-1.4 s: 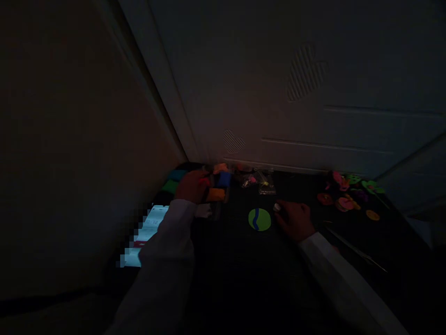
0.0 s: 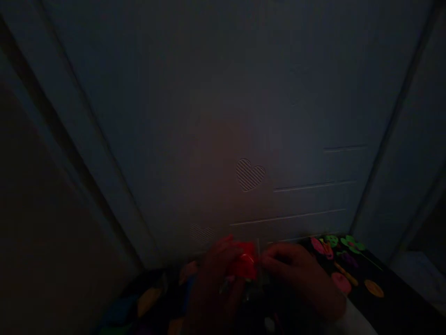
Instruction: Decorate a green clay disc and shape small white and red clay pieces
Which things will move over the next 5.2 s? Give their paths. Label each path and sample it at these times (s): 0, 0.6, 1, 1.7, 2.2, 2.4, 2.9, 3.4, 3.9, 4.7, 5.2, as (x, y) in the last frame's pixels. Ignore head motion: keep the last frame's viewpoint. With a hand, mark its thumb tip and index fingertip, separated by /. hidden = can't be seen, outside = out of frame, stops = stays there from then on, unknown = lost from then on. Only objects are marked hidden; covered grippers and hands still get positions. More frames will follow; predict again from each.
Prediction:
clear bag of red clay: (244, 262) (243, 251) (241, 268) (238, 249) (236, 252) (243, 253) (243, 254) (245, 275) (236, 271) stops
left hand: (236, 270)/(244, 250) (254, 271)/(253, 270) (242, 272)/(250, 288) (235, 262)/(236, 283) (239, 268)/(238, 285) (244, 269)/(244, 287) (241, 271)/(236, 286) (244, 279)/(246, 256) (241, 277)/(240, 256) (257, 285)/(247, 253) (245, 277)/(241, 255)
right hand: (257, 260)/(260, 270) (255, 270)/(255, 275) (245, 285)/(250, 290) (241, 268)/(235, 268) (243, 263)/(244, 268) (248, 255)/(252, 259) (252, 258)/(251, 258) (257, 265)/(264, 260) (255, 284)/(254, 265) (257, 281)/(259, 275) (257, 276)/(262, 285)

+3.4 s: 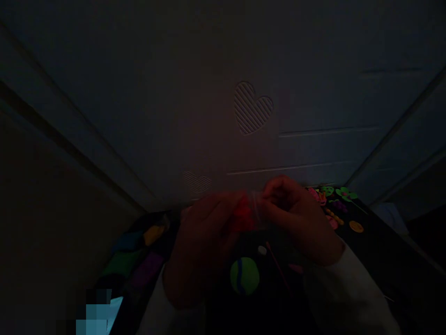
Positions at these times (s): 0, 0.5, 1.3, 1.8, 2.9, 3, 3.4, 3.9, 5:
clear bag of red clay: (243, 212) (234, 208) (239, 211) (236, 209) (238, 202) (237, 204) (242, 206) (244, 199) (245, 208)
left hand: (240, 218)/(244, 197) (238, 216)/(236, 198) (255, 223)/(245, 195) (243, 215)/(238, 195) (246, 203)/(242, 192) (246, 206)/(244, 195) (244, 206)/(248, 199) (236, 199)/(236, 184) (253, 212)/(248, 197)
right hand: (256, 204)/(265, 200) (254, 221)/(253, 204) (257, 219)/(259, 213) (257, 214)/(262, 222) (259, 201)/(257, 210) (259, 200)/(257, 208) (263, 194)/(264, 209) (268, 199)/(268, 209) (270, 194)/(267, 203)

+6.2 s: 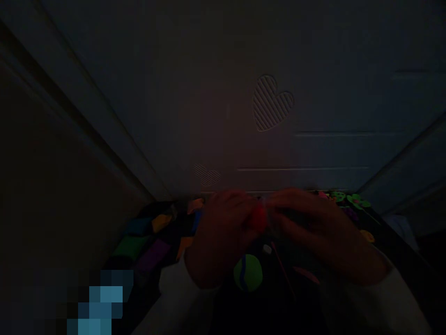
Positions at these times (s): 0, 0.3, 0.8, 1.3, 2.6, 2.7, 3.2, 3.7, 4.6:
clear bag of red clay: (259, 218) (260, 221) (261, 232) (261, 235) (268, 232) (268, 232) (258, 213) (270, 235) (262, 206)
left hand: (259, 220)/(261, 210) (259, 221)/(265, 220) (279, 258)/(272, 227) unknown
right hand: (274, 218)/(257, 210) (272, 223)/(257, 214) (283, 220)/(264, 221) (276, 226)/(262, 227) (285, 219)/(286, 226) (288, 220)/(287, 225) (285, 220)/(286, 222) (290, 219)/(289, 225) (265, 215)/(265, 204)

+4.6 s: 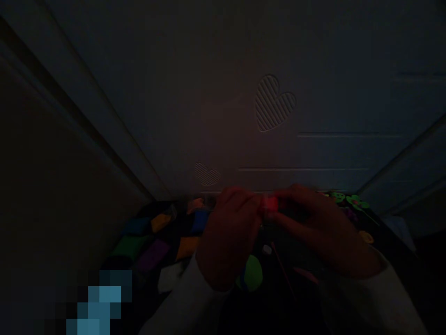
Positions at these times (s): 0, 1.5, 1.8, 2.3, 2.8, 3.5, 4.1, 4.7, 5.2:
clear bag of red clay: (263, 206) (252, 217) (237, 211) (241, 205) (250, 209) (252, 207) (224, 201) (232, 199) (231, 199)
small red clay piece: hidden (267, 216) (312, 197) hidden hidden hidden (306, 187) (301, 183) (296, 179)
left hand: (260, 208)/(266, 206) (251, 216)/(254, 214) (244, 212)/(240, 213) (245, 206)/(246, 205) (245, 209)/(249, 209) (247, 205)/(250, 209) (228, 199)/(228, 205) (239, 201)/(233, 199) (241, 200)/(233, 197)
right hand: (267, 215)/(267, 204) (259, 220)/(251, 217) (299, 199)/(296, 196) (264, 207)/(258, 205) (254, 216)/(254, 212) (252, 214)/(250, 213) (322, 175)/(322, 180) (316, 161)/(322, 194) (303, 181)/(306, 174)

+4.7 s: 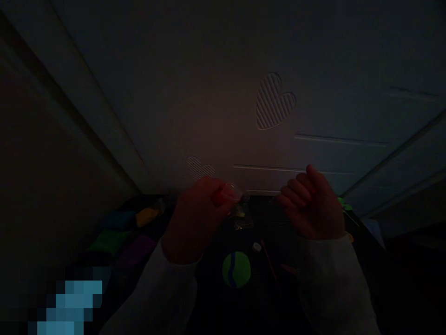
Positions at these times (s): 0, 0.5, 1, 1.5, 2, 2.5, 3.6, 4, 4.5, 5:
clear bag of red clay: (226, 195) (225, 195) (224, 193) (224, 192) (226, 192) (240, 198) (247, 199) (259, 200) (260, 196) (251, 203)
small red clay piece: (294, 182) (290, 178) (300, 181) (310, 180) (296, 185) hidden (296, 199) (300, 222) hidden hidden
left hand: (233, 198)/(226, 195) (234, 197)/(226, 194) (235, 196)/(225, 193) (235, 196)/(225, 193) (237, 196)/(228, 192) (247, 202)/(243, 198) (260, 211)/(249, 199) (265, 209)/(255, 193) (258, 203)/(253, 196) (242, 194)/(245, 188)
right hand: (310, 161)/(314, 194) (297, 180)/(301, 173) (304, 170)/(299, 190) (311, 167)/(310, 179) (303, 171)/(288, 175) (287, 177)/(284, 173) (271, 192)/(277, 198) (282, 186)/(282, 186) (286, 181)/(284, 185) (271, 201)/(267, 190)

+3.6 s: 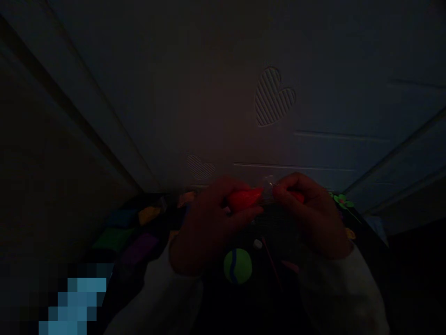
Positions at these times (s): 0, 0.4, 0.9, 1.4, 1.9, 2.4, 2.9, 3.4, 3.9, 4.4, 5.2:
clear bag of red clay: (247, 197) (259, 198) (260, 194) (251, 201) (252, 204) (250, 205) (243, 202) (242, 199) (244, 204) (241, 199) (236, 197)
small red clay piece: (298, 196) (302, 220) hidden hidden hidden hidden (299, 205) (304, 200) (290, 207) (304, 222) (303, 197)
left hand: (261, 209)/(250, 197) (266, 207)/(256, 191) (259, 201)/(253, 194) (242, 192)/(245, 186) (247, 195)/(250, 190) (249, 194)/(249, 190) (241, 191)/(241, 186) (238, 187)/(237, 183) (242, 191)/(243, 188) (237, 188)/(237, 184) (230, 182)/(229, 180)
right hand: (272, 190)/(278, 196) (283, 184)/(283, 184) (287, 178)/(285, 183) (272, 199)/(268, 187) (266, 212)/(256, 191) (261, 213)/(253, 201) (275, 208)/(271, 207) (274, 193)/(275, 190) (262, 214)/(248, 195) (289, 190)/(288, 195) (313, 164)/(312, 173)

